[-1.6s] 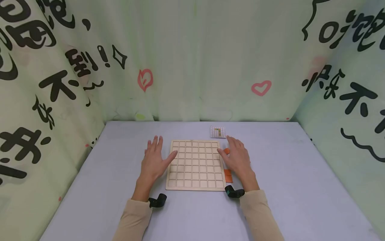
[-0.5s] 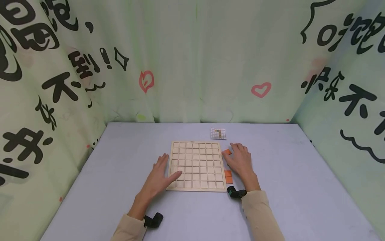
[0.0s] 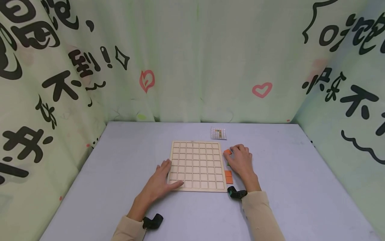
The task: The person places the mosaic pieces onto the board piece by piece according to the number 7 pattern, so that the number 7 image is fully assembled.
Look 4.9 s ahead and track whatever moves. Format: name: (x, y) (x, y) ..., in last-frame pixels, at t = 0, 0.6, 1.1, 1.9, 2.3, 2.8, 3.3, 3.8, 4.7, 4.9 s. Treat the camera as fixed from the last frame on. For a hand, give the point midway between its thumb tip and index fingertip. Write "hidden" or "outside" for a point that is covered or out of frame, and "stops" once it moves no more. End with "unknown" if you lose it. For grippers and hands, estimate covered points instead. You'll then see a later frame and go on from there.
orange square tile: (227, 152) (227, 152) (228, 152) (228, 151) (227, 151) (226, 150) (224, 147) (217, 145) (204, 145) (201, 146)
right hand: (232, 150) (233, 151) (233, 151) (232, 150) (231, 149) (231, 148) (229, 146) (222, 142) (209, 144) (207, 145)

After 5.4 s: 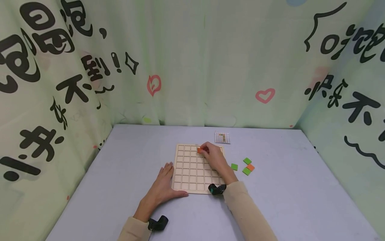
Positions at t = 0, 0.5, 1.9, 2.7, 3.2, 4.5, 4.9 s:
orange square tile: (200, 150) (195, 152) stops
right hand: (205, 149) (201, 150) (199, 152) (200, 151) (202, 152) (217, 155) (219, 155)

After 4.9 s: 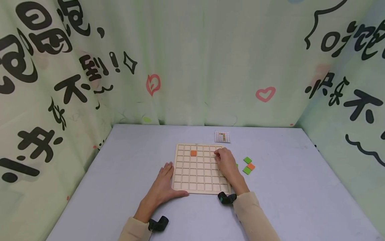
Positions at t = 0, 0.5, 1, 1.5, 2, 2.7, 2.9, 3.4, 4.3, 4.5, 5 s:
right hand: (219, 154) (221, 155) (232, 154) (231, 155) (231, 155) (238, 156) (239, 156) (239, 160) stops

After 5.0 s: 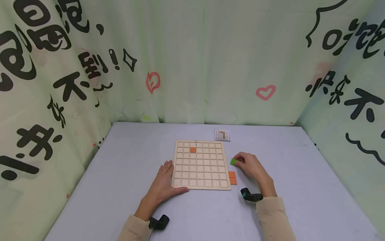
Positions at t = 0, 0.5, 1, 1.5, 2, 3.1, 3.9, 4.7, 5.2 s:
green square tile: (233, 162) (232, 159) (231, 156) (229, 153) (224, 150) (212, 147) (205, 147) (201, 149) (200, 149)
right hand: (238, 160) (238, 157) (237, 155) (235, 152) (229, 149) (218, 146) (211, 146) (207, 147) (206, 147)

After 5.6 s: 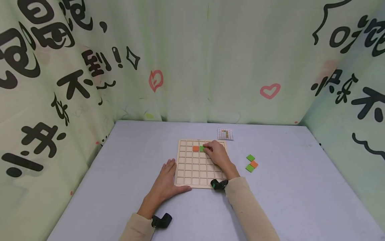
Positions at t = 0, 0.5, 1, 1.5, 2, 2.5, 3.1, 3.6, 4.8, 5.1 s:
right hand: (208, 147) (208, 147) (208, 145) (209, 146) (210, 147) (215, 148) (220, 149) (226, 149) (244, 147) (248, 148)

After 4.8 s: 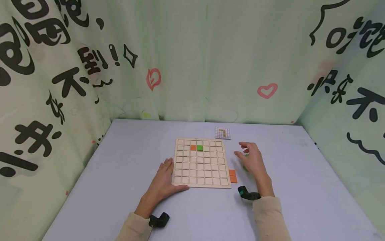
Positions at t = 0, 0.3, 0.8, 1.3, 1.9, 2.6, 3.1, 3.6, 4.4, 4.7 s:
right hand: (241, 146) (245, 147) (249, 149) (252, 155) (255, 160) (254, 162) (255, 162) (257, 162) (258, 157) (256, 155)

